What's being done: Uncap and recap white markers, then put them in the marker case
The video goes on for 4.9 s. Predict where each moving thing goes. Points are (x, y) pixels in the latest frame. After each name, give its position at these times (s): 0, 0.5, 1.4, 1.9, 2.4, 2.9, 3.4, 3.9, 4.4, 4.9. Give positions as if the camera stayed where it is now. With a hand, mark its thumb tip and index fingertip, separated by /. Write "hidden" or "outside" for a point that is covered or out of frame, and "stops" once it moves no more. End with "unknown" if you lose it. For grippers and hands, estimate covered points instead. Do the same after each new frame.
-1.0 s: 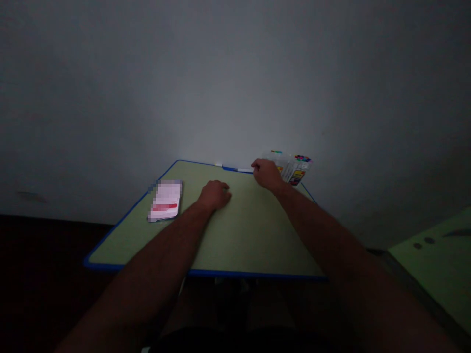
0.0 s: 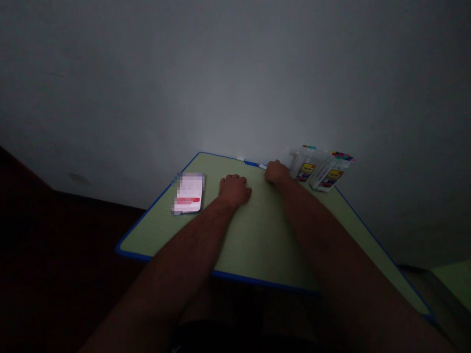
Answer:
white marker with yellow end: (266, 168) (274, 188) (283, 190) stops
white and yellow marker cap: (241, 158) (241, 158) (241, 158) (243, 159) (247, 168) (252, 179) (253, 186) stops
left hand: (249, 189)/(244, 184) (249, 188)/(243, 182) (249, 180)/(243, 175) (243, 165)/(242, 157) unknown
right hand: (269, 171)/(269, 169) (274, 187)/(273, 190) (278, 187)/(280, 193) (277, 188)/(277, 192) (277, 188)/(278, 191) (277, 187)/(277, 190) (278, 192)/(278, 191) stops

